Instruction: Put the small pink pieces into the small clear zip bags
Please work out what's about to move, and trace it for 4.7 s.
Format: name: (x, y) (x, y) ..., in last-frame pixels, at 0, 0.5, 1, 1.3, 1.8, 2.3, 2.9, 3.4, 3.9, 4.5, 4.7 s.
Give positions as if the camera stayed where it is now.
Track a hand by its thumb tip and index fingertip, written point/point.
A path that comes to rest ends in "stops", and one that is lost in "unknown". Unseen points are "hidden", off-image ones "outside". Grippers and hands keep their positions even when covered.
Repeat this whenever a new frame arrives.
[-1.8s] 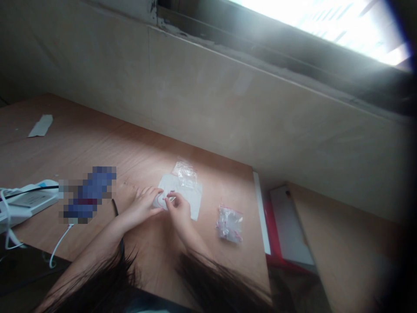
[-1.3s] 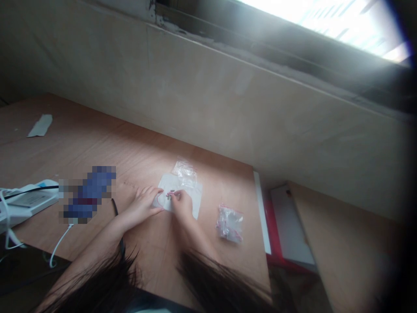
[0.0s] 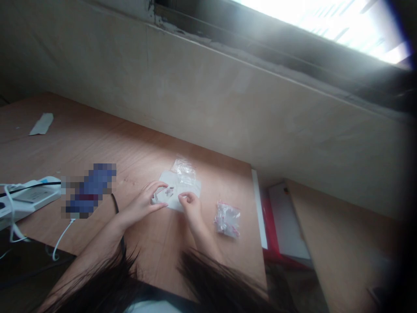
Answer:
small clear zip bag: (160, 196) (159, 195) (158, 194) (158, 193) (165, 202) (172, 204) (176, 203) (177, 207) (180, 211) (232, 219) (228, 218)
left hand: (166, 202)/(168, 186) (165, 201)/(168, 186) (164, 200)/(165, 184) (163, 198)/(162, 183) (170, 194)/(168, 187) (169, 193)/(168, 200) (173, 191)/(168, 199) (180, 198)/(174, 208) (179, 203)/(173, 211) (161, 204)/(159, 212) (161, 205)/(159, 212)
right hand: (180, 196)/(180, 196) (181, 197)/(181, 197) (181, 201)/(180, 200) (181, 201)/(181, 198) (175, 202)/(172, 201) (185, 196)/(180, 198) (188, 194)/(185, 198) (184, 196)/(185, 200) (191, 201)/(189, 207) (236, 220)/(235, 221) (238, 223)/(245, 222)

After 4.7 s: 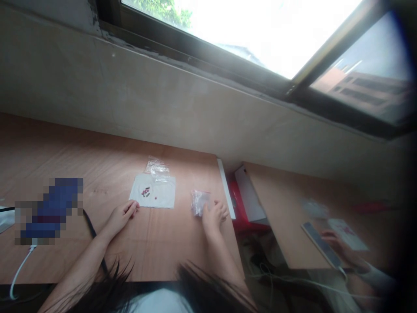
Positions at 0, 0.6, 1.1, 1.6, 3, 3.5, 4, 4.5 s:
small clear zip bag: (160, 176) (157, 170) (160, 170) (153, 196) (143, 201) (140, 205) (128, 198) (135, 196)
left hand: (138, 203)/(137, 212) (136, 202)/(138, 210) (134, 200)/(137, 207) (142, 199)/(146, 196) (143, 204)/(146, 193) (145, 218)/(152, 194) (136, 203)/(135, 190) (141, 200)/(140, 188)
right hand: (208, 202)/(214, 201) (167, 177)/(163, 174) (173, 172)/(168, 174) (168, 191)/(164, 192) (152, 205)/(150, 209) (153, 200)/(148, 208) (157, 196)/(158, 196) (147, 189)/(146, 191)

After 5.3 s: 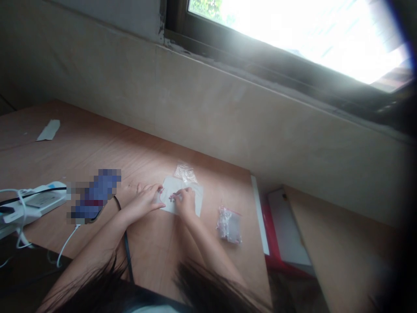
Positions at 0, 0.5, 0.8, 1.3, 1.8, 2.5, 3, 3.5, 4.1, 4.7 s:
small clear zip bag: (159, 197) (162, 197) (161, 196) (162, 196) (162, 196) (161, 195) (137, 186) (127, 186) (156, 198) (162, 199)
small pink piece: hidden hidden hidden hidden hidden hidden (140, 199) (158, 199) (178, 198) (167, 195)
left hand: (164, 204)/(163, 190) (167, 202)/(165, 190) (166, 203)/(164, 190) (166, 202)/(164, 190) (167, 202)/(164, 190) (166, 200)/(163, 191) (147, 189)/(142, 178) (137, 190)/(133, 179) (161, 204)/(160, 192) (168, 205)/(166, 192)
right hand: (177, 196)/(176, 195) (174, 193)/(172, 192) (175, 196)/(175, 198) (175, 196)/(174, 197) (174, 196)/(172, 195) (172, 193)/(171, 191) (148, 203)/(149, 194) unknown

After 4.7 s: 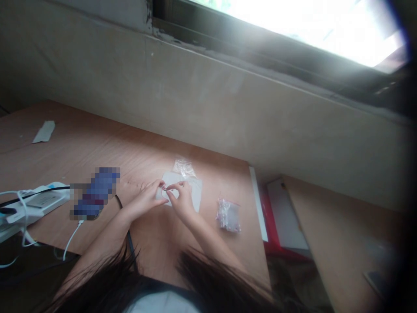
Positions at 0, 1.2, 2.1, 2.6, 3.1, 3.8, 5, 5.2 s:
small clear zip bag: (162, 194) (172, 204) (175, 204) (177, 209) (201, 206) (228, 204) (231, 218) (231, 218)
small clear zip bag: hidden hidden hidden hidden hidden (188, 172) (185, 206) (184, 208)
left hand: (167, 199)/(165, 187) (169, 191)/(169, 194) (175, 194)/(173, 202) (179, 199)/(176, 207) (174, 202)/(174, 201) (162, 209)/(163, 205) (176, 212)/(174, 210) (182, 216)/(179, 216)
right hand: (171, 192)/(168, 189) (185, 196)/(184, 192) (182, 197)/(183, 200) (185, 198)/(186, 202) unknown

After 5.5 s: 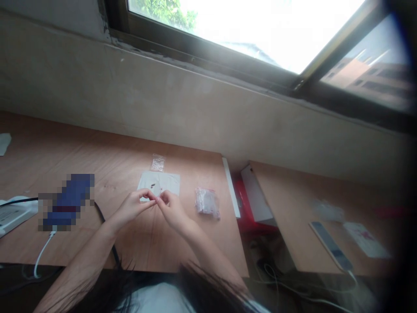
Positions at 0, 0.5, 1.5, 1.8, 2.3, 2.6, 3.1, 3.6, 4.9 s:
small clear zip bag: (155, 197) (148, 190) (138, 189) (138, 189) (139, 190) (139, 188) (140, 188) (151, 191) (159, 202)
small pink piece: (153, 185) (153, 185) (153, 184) (153, 185) (141, 184) hidden hidden hidden hidden
left hand: (158, 200)/(157, 201) (149, 189)/(153, 183) (140, 193)/(141, 182) (141, 193)/(141, 183) (144, 192)/(142, 182) (142, 192)/(140, 182) (144, 192)/(141, 182) (155, 193)/(152, 181) (159, 192)/(157, 199)
right hand: (158, 198)/(159, 204) (159, 191)/(159, 195) (155, 186)/(152, 185) (155, 186)/(154, 186) (145, 182)/(145, 183) (153, 184)/(152, 183) (149, 180)/(148, 182) (156, 190)/(157, 190) (163, 191)/(164, 197)

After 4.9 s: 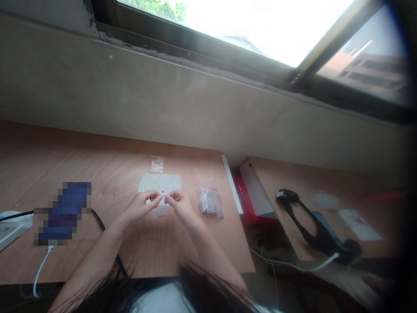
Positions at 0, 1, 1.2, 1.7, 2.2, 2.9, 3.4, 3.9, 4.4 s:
small clear zip bag: (162, 206) (216, 196) (212, 201) stops
small clear zip bag: (157, 164) (157, 164) (157, 164) (157, 164) (158, 164) (161, 202) (163, 204) (159, 205) (158, 206)
left hand: (162, 197)/(159, 204) (141, 205)/(142, 203) (141, 205)/(142, 203) (140, 204)/(142, 204) (141, 204)/(143, 204) (144, 204)/(148, 205) (152, 205)/(153, 207) (160, 203)/(162, 206) (160, 206)/(161, 208)
right hand: (166, 196)/(167, 201) (224, 198)/(222, 201) (223, 204)/(230, 203) (177, 193)/(175, 186) (159, 170)/(156, 171) (173, 205)/(171, 207) (178, 199)/(177, 199) (163, 201)/(165, 207) (163, 203)/(161, 211)

